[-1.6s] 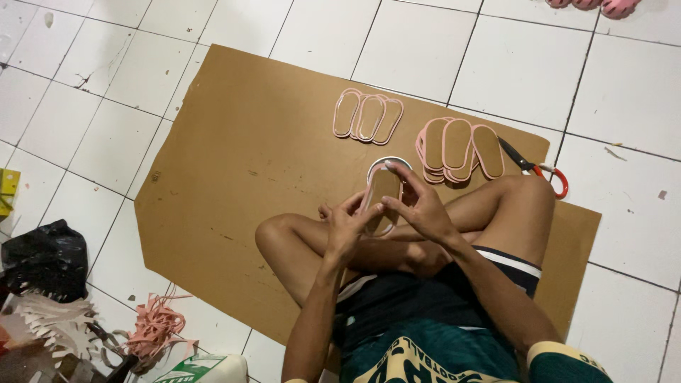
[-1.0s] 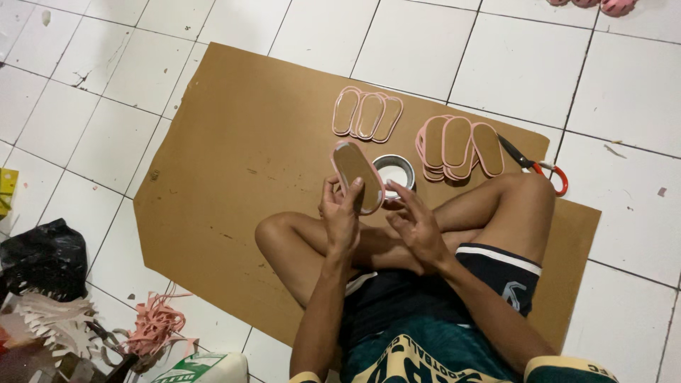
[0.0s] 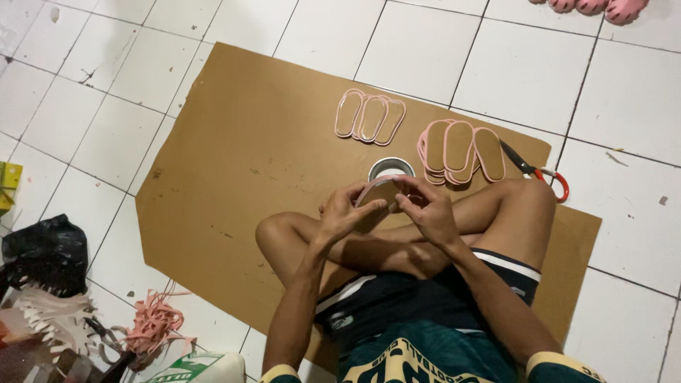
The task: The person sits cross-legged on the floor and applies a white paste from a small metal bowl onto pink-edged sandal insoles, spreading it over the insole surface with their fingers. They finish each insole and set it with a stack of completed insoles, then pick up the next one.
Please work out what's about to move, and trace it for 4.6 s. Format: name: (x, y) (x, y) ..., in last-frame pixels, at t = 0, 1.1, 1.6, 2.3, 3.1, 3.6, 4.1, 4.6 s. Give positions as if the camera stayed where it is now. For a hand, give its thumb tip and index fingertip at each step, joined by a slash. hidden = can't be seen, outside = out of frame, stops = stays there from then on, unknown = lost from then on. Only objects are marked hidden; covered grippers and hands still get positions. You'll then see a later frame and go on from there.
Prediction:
pink-edged brown insole: (378, 202) (355, 179) (340, 163) (340, 112) stops
pink-edged brown insole: (460, 146) (460, 146) (460, 146) (460, 146) (460, 146) (441, 151) (457, 152) (386, 198)
left hand: (384, 202)/(381, 187) (351, 173)/(347, 161) (338, 160)/(331, 151) (317, 135)/(317, 145) (345, 179)/(359, 178) (364, 187)/(379, 200) (362, 188)/(375, 188) (384, 198)/(381, 188)
right hand: (398, 199)/(395, 179) (388, 224)/(384, 193) (413, 215)/(408, 204) (431, 208)/(435, 192) (455, 162)/(492, 130) (435, 162)/(479, 130) (426, 155)/(471, 119) (400, 207)/(416, 169)

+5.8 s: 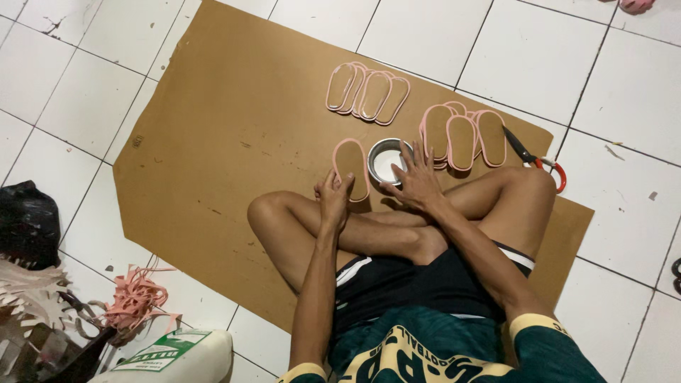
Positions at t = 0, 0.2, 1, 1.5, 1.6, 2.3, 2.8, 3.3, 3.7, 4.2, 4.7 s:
pink-edged brown insole: (351, 170) (355, 170) (378, 182) (376, 172) (377, 170) (356, 164) (373, 179) (377, 207) (371, 192) (353, 183) (366, 190)
left hand: (353, 171)/(350, 163) (358, 174)/(357, 164) (374, 188)/(379, 176) (373, 181)/(375, 169) (373, 180)/(373, 167) (362, 168)/(352, 157) (376, 184)/(345, 172) (383, 204)/(385, 188) (371, 187)/(371, 174) (356, 180)/(354, 172) (365, 187)/(367, 171)
right hand: (375, 184)/(387, 161) (387, 191)/(397, 165) (430, 196)/(397, 165) (421, 206)/(397, 172) (418, 205)/(393, 172) (407, 207)/(394, 167) (397, 178)/(430, 137) (408, 194)/(394, 172) (400, 211)/(384, 194) (381, 179)/(391, 160) (430, 178)/(406, 166)

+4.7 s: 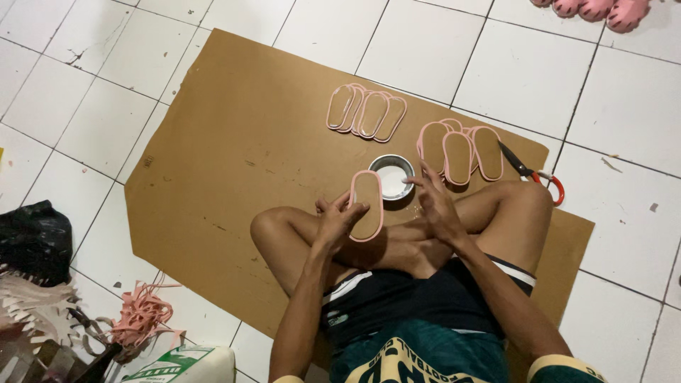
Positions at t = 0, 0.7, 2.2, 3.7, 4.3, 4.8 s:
pink-edged brown insole: (366, 205) (369, 198) (357, 181) (322, 196) (353, 191) (355, 184)
left hand: (365, 202)/(367, 187) (368, 197)/(371, 181) (360, 183)/(348, 165) (318, 198)/(312, 192) (346, 186)/(348, 187) (346, 186)/(343, 178)
right hand: (427, 192)/(404, 181) (420, 239)/(388, 213) (395, 225)/(385, 187) (382, 197)/(393, 174) (425, 213)/(391, 189) (414, 225)/(388, 194)

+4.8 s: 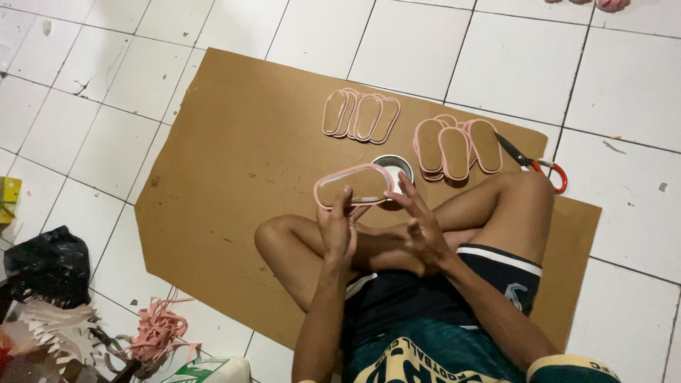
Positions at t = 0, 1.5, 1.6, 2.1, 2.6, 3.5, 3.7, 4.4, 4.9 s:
pink-edged brown insole: (353, 187) (364, 187) (363, 186) (357, 182) (362, 183) (345, 175) (353, 177) (357, 200) (332, 199)
left hand: (344, 189)/(342, 182) (360, 194)/(356, 188) (356, 191)/(353, 187) (355, 189)/(347, 187) (362, 189)/(353, 189) (345, 186)/(338, 187) (354, 186)/(347, 184) (351, 197)/(341, 190) (328, 206)/(322, 199)
right hand: (413, 223)/(386, 194) (385, 237)/(375, 201) (396, 230)/(385, 191) (387, 242)/(378, 207) (390, 214)/(379, 179) (382, 222)/(379, 193) (386, 209)/(397, 178) (390, 201)/(388, 181) (379, 194)/(389, 177)

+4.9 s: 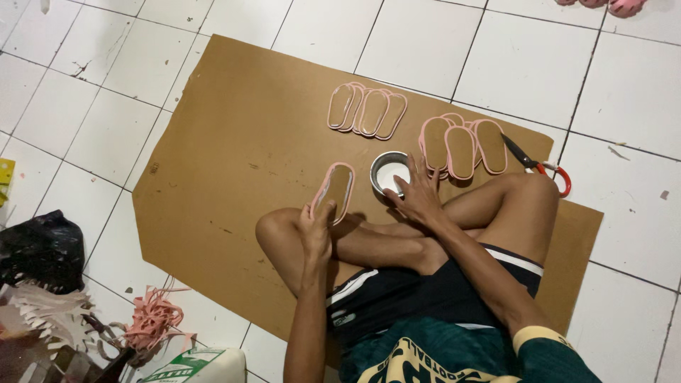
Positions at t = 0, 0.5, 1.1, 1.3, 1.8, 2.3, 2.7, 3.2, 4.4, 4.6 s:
pink-edged brown insole: (334, 194) (351, 191) (369, 199) (365, 195) (368, 185) (358, 173) (352, 174) (373, 187) (367, 211) (369, 208)
left hand: (330, 201)/(323, 193) (348, 195)/(346, 185) (365, 203)/(364, 193) (361, 200)/(361, 189) (366, 191)/(357, 189) (356, 181)/(350, 180) (355, 180)/(345, 179) (363, 190)/(325, 174) (373, 205)/(368, 194) (372, 205)/(368, 195)
right hand: (382, 190)/(392, 174) (395, 204)/(406, 179) (435, 184)/(396, 172) (438, 179)/(399, 169) (421, 195)/(394, 171) (417, 207)/(397, 180) (404, 206)/(388, 177) (397, 194)/(411, 151) (398, 212)/(390, 184) (402, 200)/(390, 180)

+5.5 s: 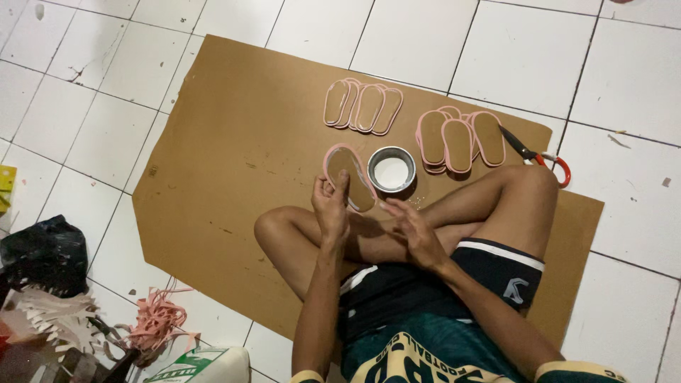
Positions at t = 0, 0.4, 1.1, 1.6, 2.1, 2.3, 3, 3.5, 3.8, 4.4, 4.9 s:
pink-edged brown insole: (350, 178) (349, 188) (362, 184) (356, 163) (355, 107) stops
pink-edged brown insole: (458, 145) (458, 145) (458, 145) (458, 145) (458, 145) (457, 144) (409, 181) (357, 186) (361, 184) (377, 196) (373, 187)
left hand: (343, 173)/(338, 172) (345, 183)/(342, 178) (362, 186)/(357, 175) (358, 161)/(353, 150) (327, 147)/(338, 161) (342, 169)/(356, 179) (393, 189)/(393, 184) (364, 188)/(355, 178) (364, 190)/(357, 176) (372, 203)/(371, 183) (369, 195)/(366, 175)
right hand: (401, 215)/(387, 201) (381, 189)/(392, 170) (398, 195)/(385, 171) (398, 212)/(391, 197) (443, 177)/(456, 159) (449, 150)/(484, 126) (415, 175)/(438, 146) (379, 186)/(389, 167) (396, 196)/(410, 182) (432, 193)/(394, 174) (420, 208)/(396, 174)

